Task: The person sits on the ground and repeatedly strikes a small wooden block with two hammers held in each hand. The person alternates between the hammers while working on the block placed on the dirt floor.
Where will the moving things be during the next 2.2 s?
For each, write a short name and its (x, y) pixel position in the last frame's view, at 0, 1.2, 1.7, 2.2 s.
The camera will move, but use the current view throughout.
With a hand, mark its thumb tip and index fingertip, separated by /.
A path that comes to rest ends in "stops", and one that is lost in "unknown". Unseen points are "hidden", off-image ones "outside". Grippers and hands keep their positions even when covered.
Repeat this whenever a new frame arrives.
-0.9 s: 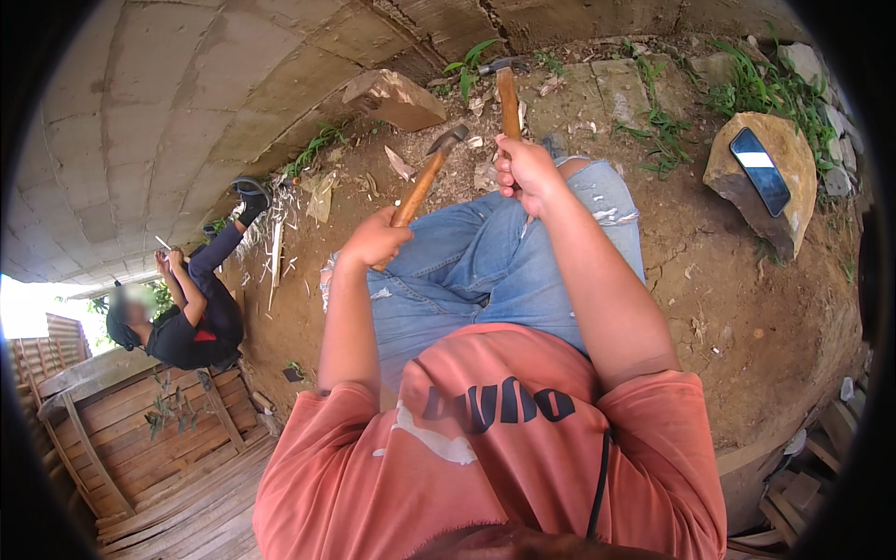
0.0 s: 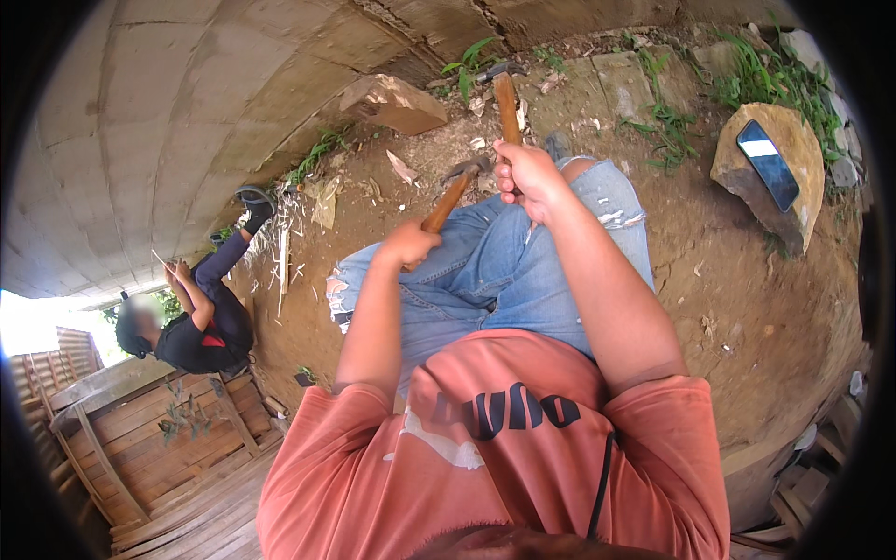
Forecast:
wooden-handled hammer with dark rusty head: (448, 200) (427, 164) (425, 194) (454, 259)
small wooden block: (393, 105) (391, 129) (401, 169) (396, 194)
left hand: (438, 240)/(430, 239) (416, 201)/(410, 197) (416, 232)/(404, 220) (446, 301)/(425, 285)

